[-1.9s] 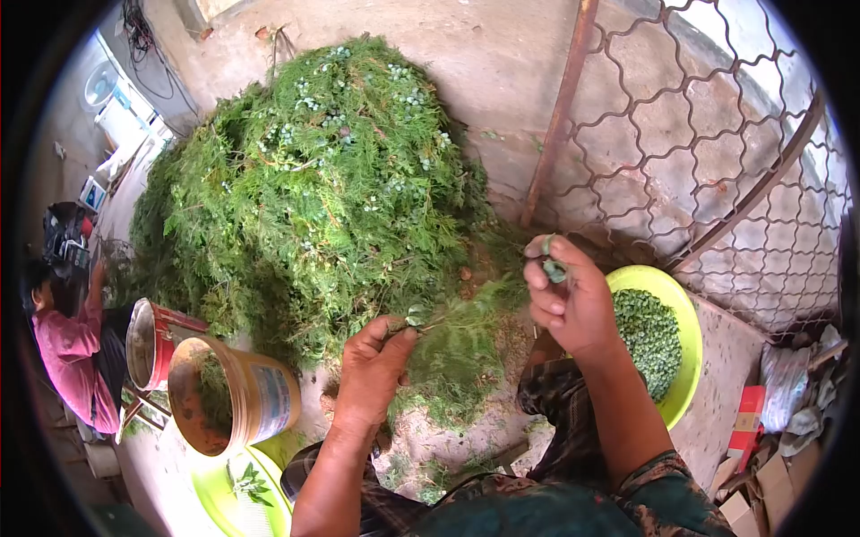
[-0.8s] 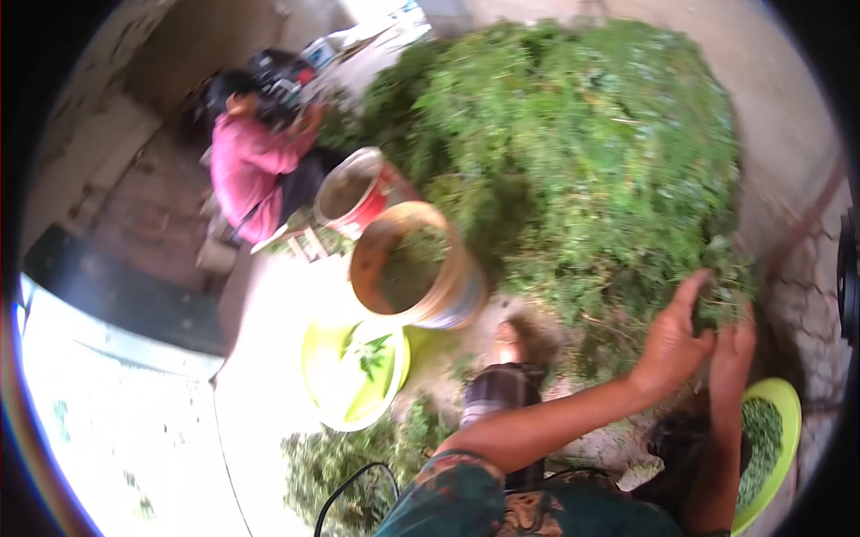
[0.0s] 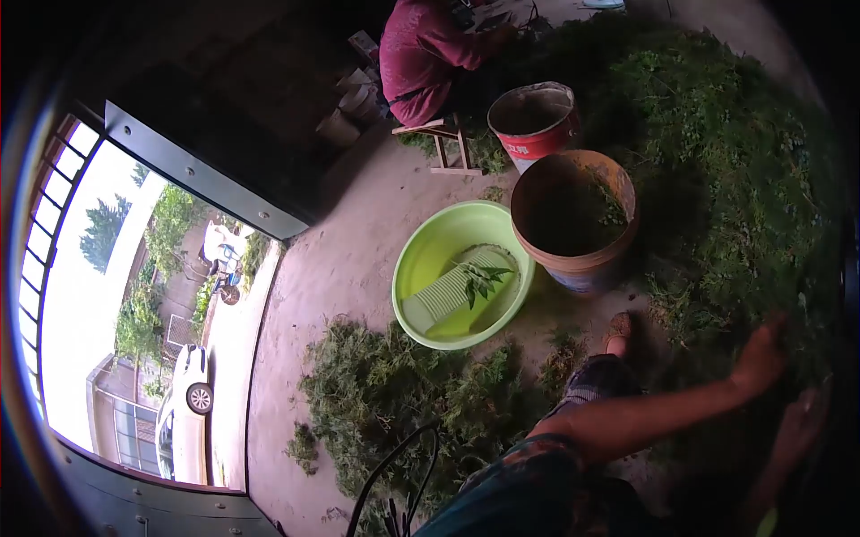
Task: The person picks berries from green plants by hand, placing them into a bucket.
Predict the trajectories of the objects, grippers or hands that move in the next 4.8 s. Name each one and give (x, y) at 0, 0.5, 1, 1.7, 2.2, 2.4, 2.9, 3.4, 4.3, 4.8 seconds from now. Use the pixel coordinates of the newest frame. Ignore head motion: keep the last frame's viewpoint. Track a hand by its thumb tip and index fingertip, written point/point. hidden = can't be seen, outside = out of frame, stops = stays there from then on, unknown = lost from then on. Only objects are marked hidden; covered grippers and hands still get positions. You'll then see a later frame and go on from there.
green cypress branch: (804, 352) (802, 387) (809, 392) (806, 437) (806, 426) (799, 446) (798, 452) (792, 451) (785, 431) (789, 453)
left hand: (782, 349)/(786, 313) (795, 359)/(797, 351) (797, 390)/(809, 355) (799, 421)/(801, 408) (808, 401)/(808, 387) (802, 423)/(803, 410) (796, 432)/(798, 419) (791, 435)/(790, 428) (802, 405)/(798, 386) (801, 429)/(799, 417)

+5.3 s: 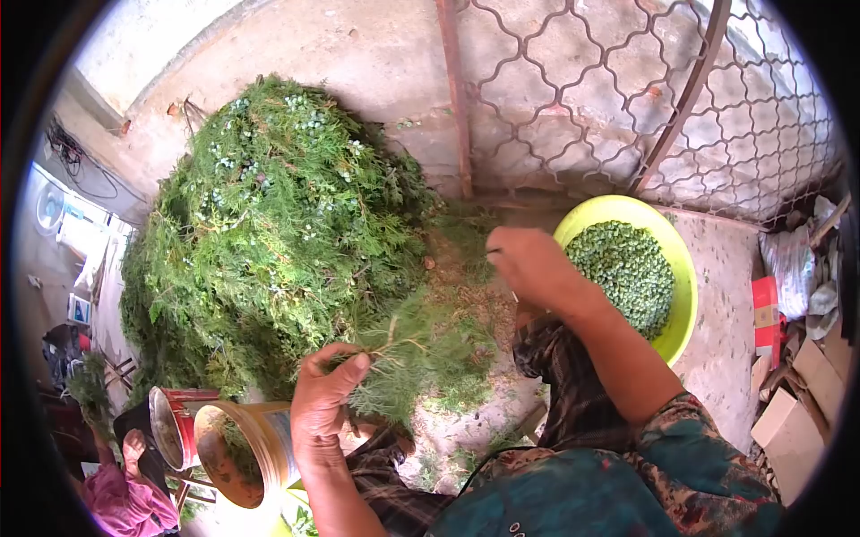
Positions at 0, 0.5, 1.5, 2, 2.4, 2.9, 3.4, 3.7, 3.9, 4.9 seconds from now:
green cypress branch: (403, 356) (392, 351) (354, 314) (371, 306) (300, 340) (265, 318) (416, 271) (334, 284) (215, 337) hidden
left hand: (368, 355)/(360, 347) (358, 354)/(355, 349) (324, 324)/(324, 324) (350, 328)/(354, 327) (250, 349)/(259, 339) (222, 319)/(225, 302) (415, 356)/(378, 316) (278, 354)/(268, 337) (179, 407)/(174, 391) unknown
right hand: (485, 266)/(485, 250) (428, 359)/(421, 348) (454, 254)/(458, 287) (380, 357)/(377, 354) (568, 206)/(565, 195) (394, 387)/(365, 328) (415, 230)/(401, 237) (425, 308)/(400, 279) unknown

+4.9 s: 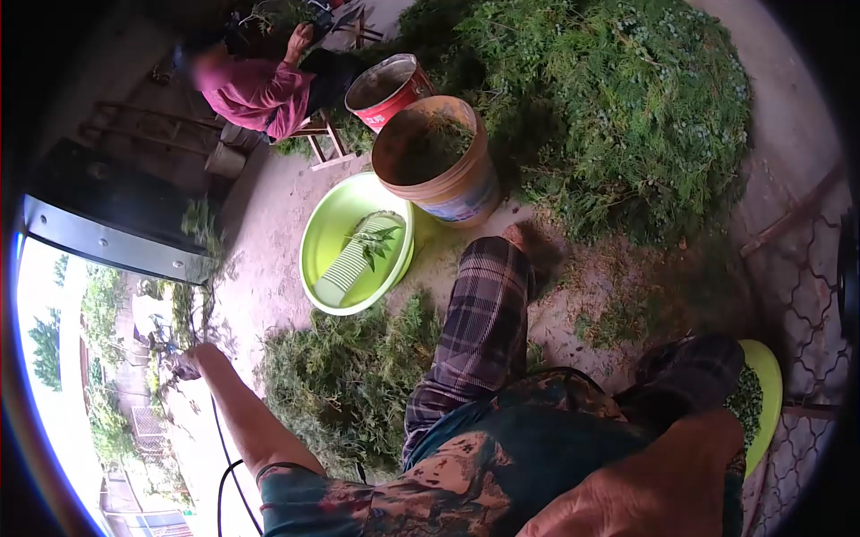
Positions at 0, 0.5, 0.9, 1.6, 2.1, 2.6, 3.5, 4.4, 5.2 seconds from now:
cypress branch with berry clusters: hidden hidden hidden hidden (700, 57) (692, 33) (782, 185) (686, 94) (731, 157)
left hand: (182, 326)/(185, 315) (349, 154)/(347, 144) (624, 117)/(623, 111) (728, 68)/(724, 55) (709, 37)/(705, 40) outside/(689, 2) (728, 199)/(723, 182) (700, 114)/(697, 136) (719, 178)/(708, 158)
right hand: outside (731, 535)/(714, 534) unknown

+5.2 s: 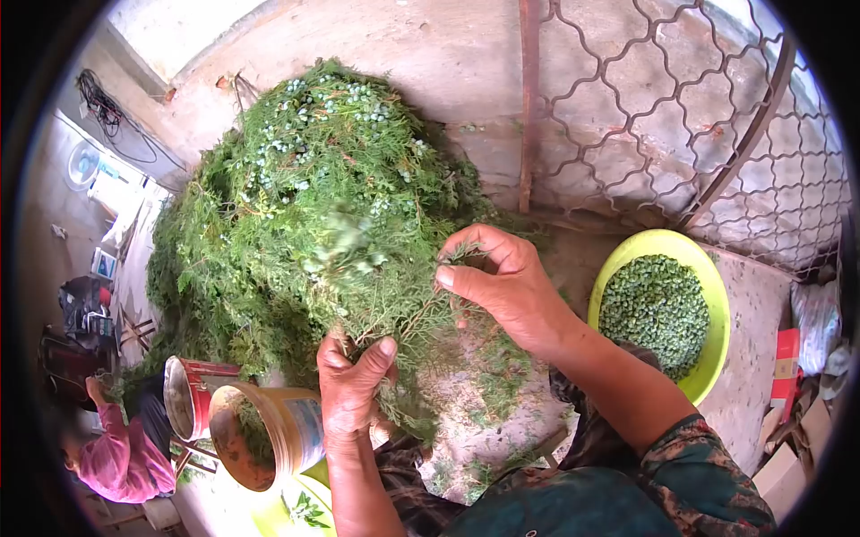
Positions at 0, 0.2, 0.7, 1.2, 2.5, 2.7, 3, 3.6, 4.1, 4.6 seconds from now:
cypress branch with berry clusters: (376, 302) (385, 301) (388, 305) (424, 305) (441, 342) (446, 351) (433, 353) (439, 351) (433, 347) (428, 338)
left hand: (389, 341)/(367, 319) (395, 343)/(371, 319) (382, 320)/(399, 338) (418, 336)/(425, 334) (419, 345)/(416, 318) (416, 347)/(417, 322) (417, 342)/(412, 325) (408, 346)/(406, 333) (409, 344)/(402, 336) (401, 329)/(398, 311)
right hand: (444, 274)/(442, 263) (486, 240)/(485, 230) (473, 248)/(472, 281) (416, 324)/(423, 308) (445, 305)/(439, 276) (438, 322)/(435, 298) (438, 296)/(428, 298) (460, 268)/(457, 282) (448, 305)/(435, 296) (431, 331)/(424, 308)

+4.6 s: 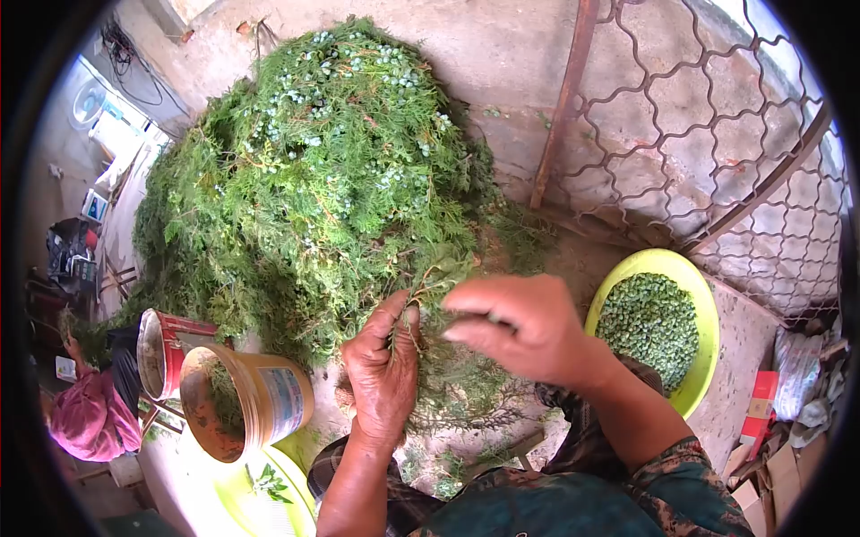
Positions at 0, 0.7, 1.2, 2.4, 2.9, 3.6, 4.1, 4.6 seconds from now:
cypress branch with berry clusters: (441, 329) (443, 320) (440, 331) (412, 308) (463, 360) (380, 327) (401, 319) (446, 332)
left hand: (412, 315)/(411, 294) (406, 306)/(417, 309) (422, 311)/(433, 313) (384, 305)/(387, 301) (463, 337)/(455, 311) (398, 310)/(384, 301) (429, 321)/(428, 302) (418, 314)/(410, 309)
right hand: (458, 326)/(454, 299) (480, 266)/(477, 260) (436, 322)/(437, 286) (513, 227)/(482, 244) (473, 258)/(435, 292) (483, 262)/(474, 272) (429, 306)/(437, 299) (496, 246)/(497, 248)

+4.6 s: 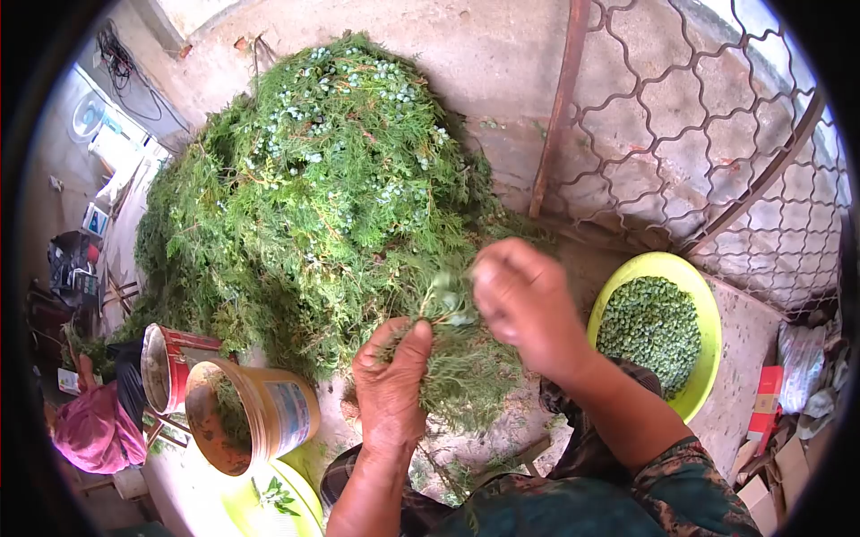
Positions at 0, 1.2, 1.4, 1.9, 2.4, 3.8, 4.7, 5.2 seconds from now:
cypress branch with berry clusters: (450, 342) (371, 327) (389, 327) (412, 333) (426, 341) (464, 362) (455, 374) (458, 381)
left hand: (422, 326)/(414, 321) (334, 314)/(332, 317) (353, 321)/(350, 324) (393, 328)/(386, 334) (413, 331)/(405, 336) (442, 350)/(438, 342) (442, 359)/(439, 354) (442, 360)/(439, 350)
right hand: (496, 257)/(497, 259) (460, 310)/(467, 306) (480, 291)/(467, 297) (445, 310)/(440, 310) (443, 324)/(447, 313) (477, 370)/(466, 361) (463, 367)/(464, 322) (556, 269)/(553, 267)

